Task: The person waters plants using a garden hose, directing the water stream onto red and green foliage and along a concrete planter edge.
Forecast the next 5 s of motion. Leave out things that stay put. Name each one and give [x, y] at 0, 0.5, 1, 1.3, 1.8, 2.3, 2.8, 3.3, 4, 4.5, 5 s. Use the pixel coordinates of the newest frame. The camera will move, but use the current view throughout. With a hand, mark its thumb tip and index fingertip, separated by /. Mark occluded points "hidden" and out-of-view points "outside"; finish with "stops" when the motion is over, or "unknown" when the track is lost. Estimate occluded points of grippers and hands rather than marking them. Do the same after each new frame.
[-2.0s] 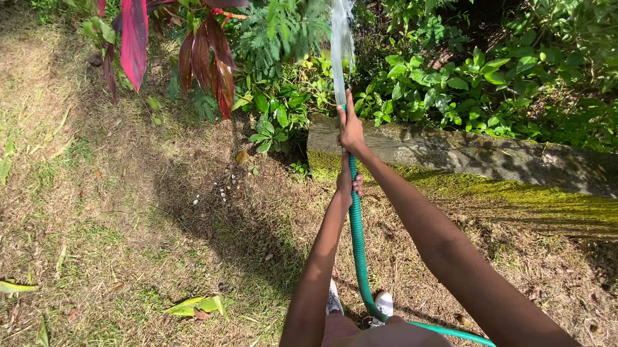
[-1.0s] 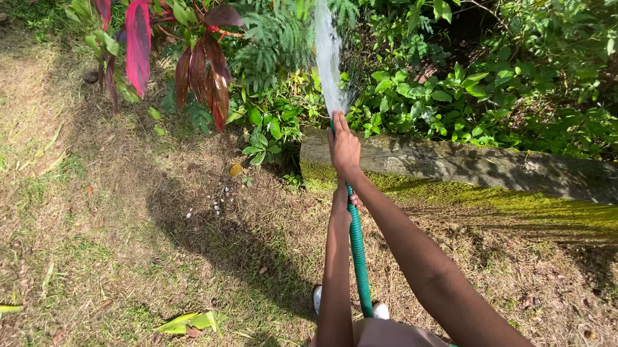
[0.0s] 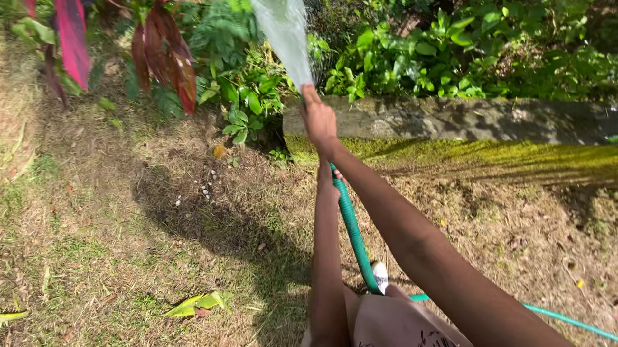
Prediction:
green garden hose: [352, 229] [354, 234] [353, 239] [353, 243] [344, 245] [360, 247] [392, 260] [362, 267] [365, 261] [362, 234] [379, 220]
left hand: [321, 149]/[334, 165] [330, 160]/[344, 175] [338, 164]/[347, 177] [337, 169]/[347, 183] [325, 170]/[337, 185] [334, 177]/[348, 191] [373, 186]/[387, 206] [332, 196]/[347, 208] [334, 185]/[348, 198] [313, 150]/[333, 170] [332, 133]/[356, 155]
right hand: [305, 101]/[305, 88] [313, 110]/[319, 92] [320, 114]/[327, 95] [321, 117]/[326, 100] [302, 122]/[306, 104] [312, 129]/[316, 111] [360, 136]/[367, 120] [308, 151]/[312, 136] [304, 142]/[306, 124] [292, 106]/[295, 82] [315, 88]/[322, 54]

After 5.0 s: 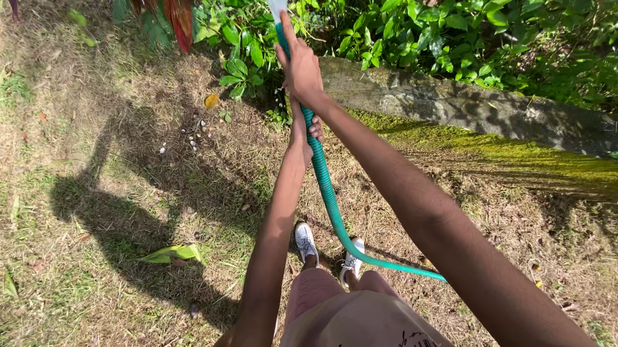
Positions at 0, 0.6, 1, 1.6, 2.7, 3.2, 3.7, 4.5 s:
green garden hose: [326, 190] [329, 190] [324, 194] [316, 188] [303, 173] [310, 152] [307, 151] [312, 147]
left hand: [291, 98]/[312, 124] [296, 101]/[318, 126] [292, 113]/[313, 137] [290, 114]/[309, 138] [286, 114]/[303, 138] [324, 169]/[326, 176] [319, 161]/[327, 168] [323, 156]/[333, 161]
right hand: [278, 48]/[287, 11] [287, 49]/[296, 16] [282, 61]/[291, 29] [278, 64]/[289, 34] [282, 70]/[295, 38] [305, 58]/[324, 27] [281, 50]/[300, 19] [287, 37]/[301, 6]

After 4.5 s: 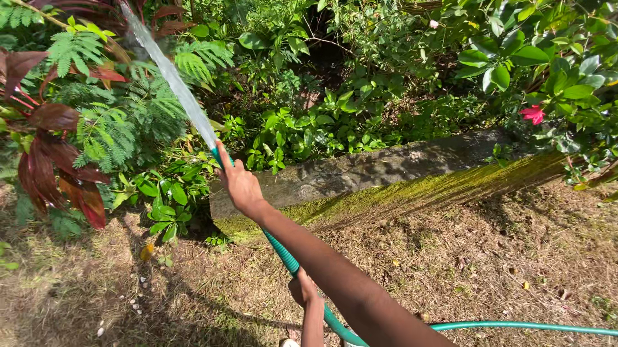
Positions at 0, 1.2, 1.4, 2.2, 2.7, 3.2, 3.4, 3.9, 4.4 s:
green garden hose: [286, 256] [318, 235] [307, 239] [305, 223] [292, 226] [288, 244] [291, 246] [276, 190] [293, 178]
left hand: [299, 255]/[311, 255] [338, 249]/[341, 253] [325, 247]/[327, 253] [279, 150]/[289, 165] [269, 154]/[280, 173] [252, 115]/[254, 129] [244, 113]/[245, 124] [246, 100]/[238, 109] [262, 95]/[265, 106]
right hand: [218, 170]/[220, 141] [274, 144]/[282, 115] [256, 146]/[258, 116] [249, 98]/[258, 75] [293, 163]/[280, 186] [278, 186]/[264, 215] [265, 195]/[267, 200] [273, 192]/[270, 196] [294, 184]/[289, 194]

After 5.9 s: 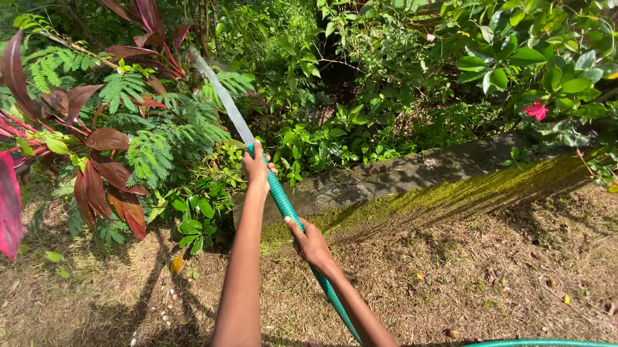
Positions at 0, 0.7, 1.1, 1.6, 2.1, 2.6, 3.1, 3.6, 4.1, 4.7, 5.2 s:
green garden hose: [289, 212] [302, 219] [322, 206] [321, 202] [299, 210] [317, 211] [241, 233] [235, 236] [255, 234] [263, 231] [271, 231]
left hand: [257, 141]/[260, 151] [282, 147]/[284, 157] [308, 134]/[308, 143] [306, 135]/[305, 141] [278, 144]/[277, 149] [304, 143]/[302, 149] [206, 169]/[207, 174] [197, 170]/[198, 177] [226, 166]/[227, 173] [235, 165]/[237, 171] [241, 162]/[244, 169]
right hand: [287, 221]/[287, 229] [304, 230]/[301, 237] [321, 215]/[319, 228] [324, 213]/[322, 226] [299, 223]/[298, 230] [319, 221]/[318, 235] [246, 243]/[246, 253] [234, 248]/[240, 262] [256, 244]/[260, 258] [265, 243]/[265, 252] [273, 246]/[271, 251]

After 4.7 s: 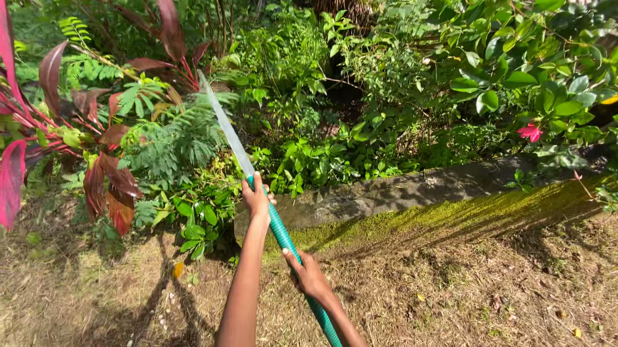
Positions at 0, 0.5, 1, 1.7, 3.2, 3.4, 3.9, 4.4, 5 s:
green garden hose: [284, 240] [292, 240] [268, 259] [277, 264] [307, 239] [308, 238] [315, 232] [296, 249] [328, 236]
left hand: [256, 173]/[257, 180] [263, 171]/[264, 177] [242, 187]/[245, 193] [251, 192]/[254, 195] [283, 179]/[286, 187] [285, 178]/[286, 184] [290, 169]/[290, 173] [263, 189]/[264, 193] [303, 174]/[306, 180]
right hand: [286, 253]/[285, 262] [294, 256]/[292, 261] [270, 272]/[272, 288] [279, 277]/[281, 291] [309, 250]/[312, 266] [311, 249]/[313, 264] [318, 242]/[320, 257] [299, 260]/[306, 274] [332, 250]/[330, 262]

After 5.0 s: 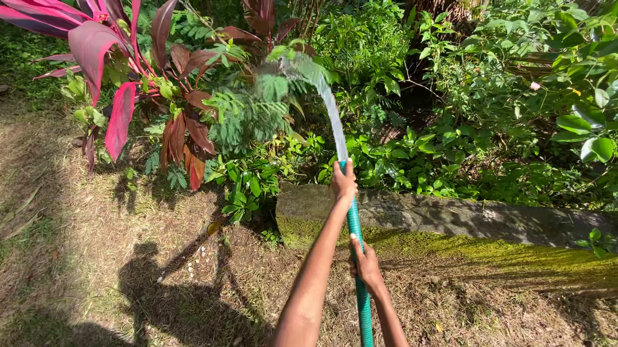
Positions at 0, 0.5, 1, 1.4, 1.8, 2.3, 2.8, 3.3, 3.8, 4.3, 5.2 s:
green garden hose: [354, 227] [362, 227] [304, 250] [285, 253] [274, 255] [282, 251] [283, 252] [288, 252] [323, 287] [333, 293] [372, 297]
left hand: [350, 160]/[350, 167] [352, 158]/[351, 165] [276, 186]/[277, 191] [257, 190]/[258, 193] [242, 193]/[243, 195] [254, 189]/[256, 192] [258, 187]/[260, 190] [264, 189]/[267, 191] [306, 190]/[307, 195] [318, 192]/[320, 198] [367, 189]/[366, 192]
right hand: [355, 240]/[348, 251] [364, 240]/[362, 254] [306, 263]/[312, 276] [287, 267]/[293, 282] [277, 268]/[283, 282] [284, 265]/[287, 277] [284, 264]/[289, 279] [291, 266]/[295, 282] [316, 241]/[310, 254] [324, 241]/[321, 259] [370, 239]/[364, 255]

